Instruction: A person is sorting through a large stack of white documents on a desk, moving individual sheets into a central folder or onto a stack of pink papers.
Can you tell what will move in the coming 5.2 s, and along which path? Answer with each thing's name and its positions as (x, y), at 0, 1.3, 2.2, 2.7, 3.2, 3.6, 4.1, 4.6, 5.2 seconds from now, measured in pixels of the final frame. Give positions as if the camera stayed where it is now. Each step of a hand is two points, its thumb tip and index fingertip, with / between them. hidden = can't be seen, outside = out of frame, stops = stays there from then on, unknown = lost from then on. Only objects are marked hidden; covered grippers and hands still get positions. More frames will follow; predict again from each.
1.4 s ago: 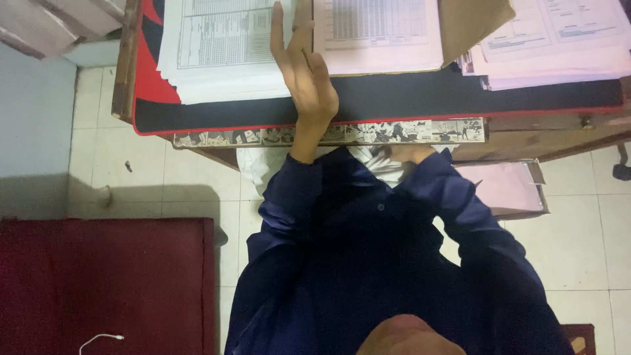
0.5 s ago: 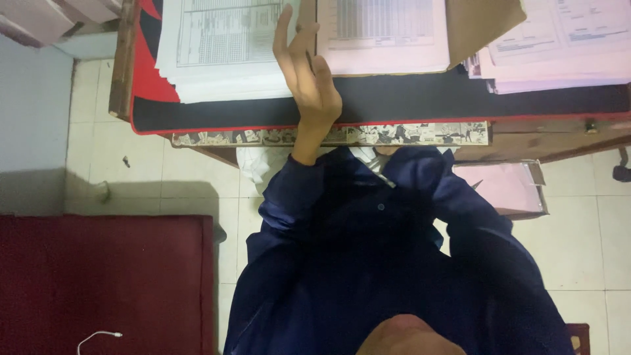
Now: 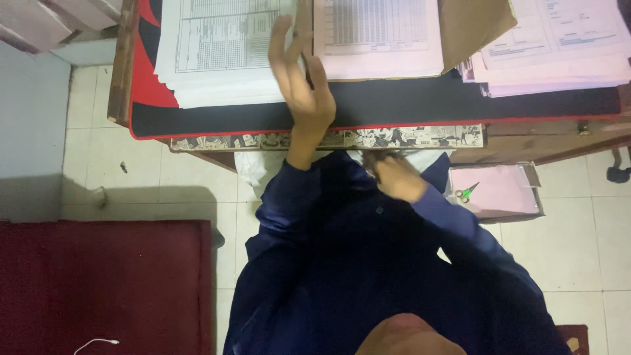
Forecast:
white sheet with dense tables: (225, 37) (227, 23) (227, 21) (224, 21) (221, 21) (220, 19) (222, 18) (231, 13) (239, 14)
pink sheet with two-panel form: (554, 30) (564, 21) (575, 15) (568, 15) (571, 14) (564, 11) (575, 15) (568, 9) (567, 17)
left hand: (311, 58)/(311, 34) (230, 79)/(236, 73) (229, 74)/(234, 67) (231, 68)/(232, 61) (229, 69)/(232, 61) (229, 68)/(231, 61) (230, 67)/(231, 59) (233, 65)/(233, 55) (224, 54)/(229, 27)
right hand: (368, 179)/(368, 172) (533, 88)/(536, 72) (566, 62)/(555, 45) (561, 77)/(558, 61) (536, 55)/(529, 52) (540, 47)/(590, 20) (541, 50)/(544, 36) (545, 32)/(553, 33) (553, 31)/(545, 38)

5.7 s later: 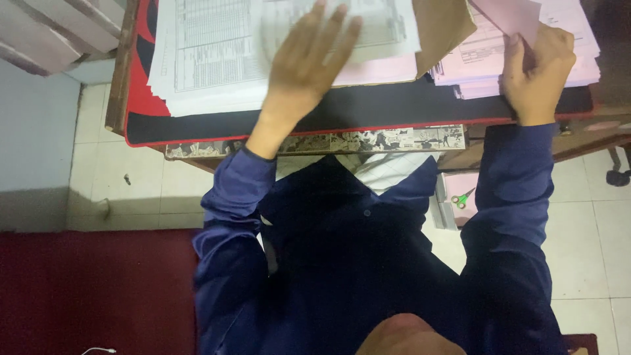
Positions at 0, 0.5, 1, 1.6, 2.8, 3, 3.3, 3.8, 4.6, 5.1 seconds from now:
white sheet with dense tables: (340, 28) (359, 35) (357, 36) (354, 35) (306, 38) hidden hidden hidden hidden hidden
pink sheet with two-panel form: (527, 18) (529, 18) (530, 17) (533, 14) (389, 28) (359, 30) (357, 36) (351, 40) stops
pink sheet with checklist form: hidden hidden hidden hidden (509, 35) (509, 35) (509, 35) (509, 35) (514, 37) (521, 23)
left hand: (328, 36)/(355, 23) (353, 62)/(377, 49) (373, 91)/(366, 58) (370, 79)/(353, 60) (346, 65)/(340, 63) (319, 76)/(321, 74) (326, 68)/(325, 64) (365, 86)/(353, 63) (359, 82)/(353, 62) (361, 82)/(353, 63)
right hand: (516, 35)/(511, 40) (517, 32)/(512, 38) (517, 32)/(512, 40) (518, 30)/(519, 51) (403, 49)/(370, 16) (363, 56)/(342, 33) (328, 100)/(330, 61) (501, 31)/(506, 14) (474, 79)/(482, 53) (506, 41)/(499, 34)

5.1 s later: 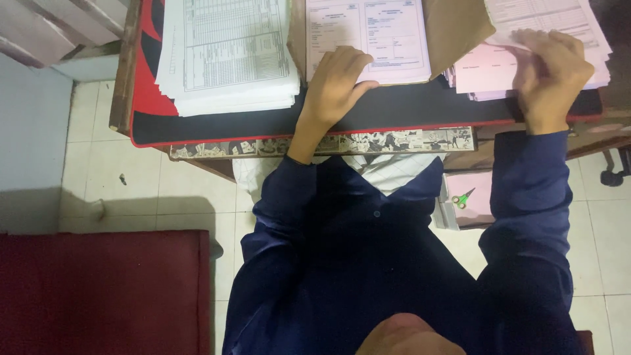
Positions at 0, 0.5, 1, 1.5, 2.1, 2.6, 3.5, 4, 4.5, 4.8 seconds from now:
white sheet with dense tables: (233, 44) (233, 44) (233, 44) (233, 44) (235, 36) (237, 26) (373, 37) (374, 42) (368, 35) (325, 26)
pink sheet with checklist form: (544, 26) (545, 27) (548, 31) (551, 34) (550, 28) (553, 27) (555, 28) (551, 21) (522, 21) (413, 31)
left hand: (376, 82)/(369, 63) (377, 82)/(369, 64) (378, 82)/(368, 66) (267, 90)/(254, 66) (229, 86)/(232, 78) (215, 74)/(215, 61) (350, 55)/(376, 39) (386, 103)/(375, 63) (370, 84)/(363, 60) (364, 75)/(356, 62)
right hand: (524, 44)/(517, 36) (525, 35)/(520, 52) (526, 43)/(516, 33) (529, 38)/(526, 42) (527, 34)/(532, 45) (527, 36)/(534, 35) (535, 41)/(525, 40) (542, 35)/(530, 46) (533, 61)/(526, 15) (409, 52)/(386, 34)

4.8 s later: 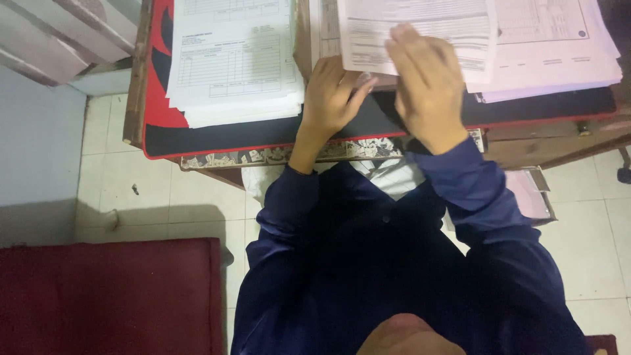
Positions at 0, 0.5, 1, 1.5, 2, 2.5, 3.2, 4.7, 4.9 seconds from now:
pink sheet with checklist form: (418, 37) (373, 45) (371, 46) (374, 44) (374, 39) stops
pink sheet with bordered table and round logo: (544, 28) (544, 28) (544, 28) (542, 30) (548, 25) (543, 20) (546, 10) (552, 22) (550, 21)
left hand: (370, 81)/(362, 69) (347, 86)/(347, 86) (381, 96)/(369, 75) (375, 89)/(366, 69) (375, 88)/(362, 66) (273, 99)/(262, 75) (244, 91)/(246, 80) (237, 93)/(242, 90) (238, 92)/(238, 82)
right hand: (415, 57)/(391, 40) (349, 98)/(349, 78) (520, 53)/(522, 34) (509, 62)/(507, 55) (511, 62)/(511, 55) (489, 94)/(508, 59) (495, 69)/(502, 39) (532, 42)/(536, 43) (533, 42)/(538, 40)

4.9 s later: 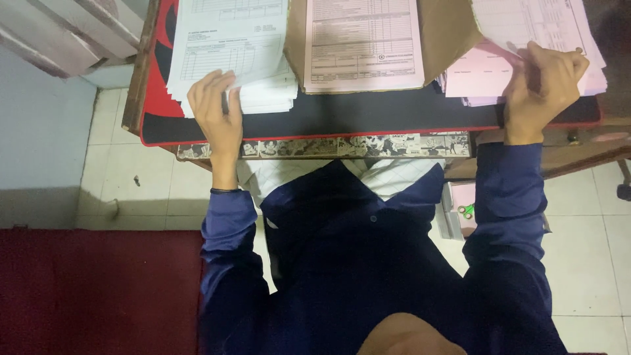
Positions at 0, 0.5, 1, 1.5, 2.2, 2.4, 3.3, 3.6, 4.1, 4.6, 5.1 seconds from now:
white sheet with invoice tables: (231, 43) (212, 41) (339, 42) (368, 54) (376, 39) (372, 41) (367, 38) (365, 38) (365, 38) hidden hidden
pink sheet with bordered table and round logo: (534, 32) (536, 33) (538, 34) (536, 25) (538, 25) (537, 26) (530, 18) (529, 8) (373, 30) (364, 39) (364, 39)
left hand: (233, 86)/(233, 77) (217, 72)/(212, 56) (324, 54)/(348, 44) (353, 70)/(379, 61) (357, 73)/(378, 72) (385, 99)/(381, 75) (375, 86)/(360, 76) (374, 88)/(357, 74) (339, 93)/(334, 83) (361, 78)/(352, 74) (374, 89)/(359, 71)
right hand: (518, 51)/(524, 49) (515, 52)/(523, 47) (525, 53)/(518, 46) (525, 49)/(519, 42) (527, 50)/(521, 45) (527, 49)/(523, 46) (541, 40)/(531, 41) (541, 17)/(529, 3) (372, 59)/(361, 46) (366, 102)/(368, 79) (470, 89)/(488, 61)

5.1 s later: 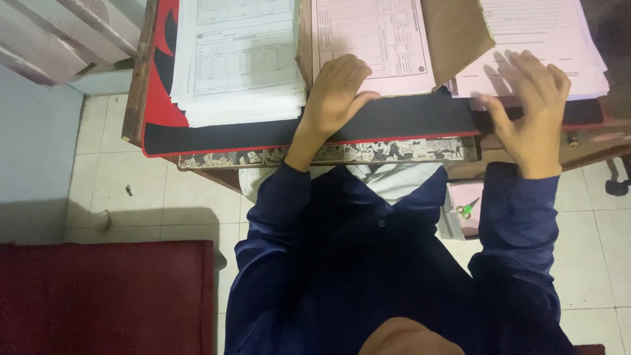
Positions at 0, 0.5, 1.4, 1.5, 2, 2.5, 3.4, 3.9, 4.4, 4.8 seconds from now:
white sheet with boxed form and logo: (242, 47) (242, 47) (245, 48) (244, 45) (251, 41) (392, 37) (374, 48) (373, 44) hidden hidden
pink sheet with text and signature lines: (537, 41) (553, 36) (608, 43) (610, 41) (606, 43) (602, 38) (576, 24) (557, 14) (406, 28) (376, 36)
left hand: (382, 95)/(368, 77) (360, 91)/(352, 78) (258, 95)/(258, 93) (253, 97)/(254, 77) (237, 86)/(238, 64) (362, 50)/(397, 45) (391, 107)/(381, 71) (382, 97)/(377, 70) (364, 86)/(366, 82) (361, 84)/(353, 83)
right hand: (481, 94)/(498, 66) (522, 81)/(506, 63) (530, 63)/(524, 58) (530, 64)/(525, 58) (530, 65)/(525, 59) (532, 66)/(527, 57) (529, 60)/(527, 44) (568, 51)/(559, 36) (383, 70)/(378, 52) (358, 103)/(359, 69)

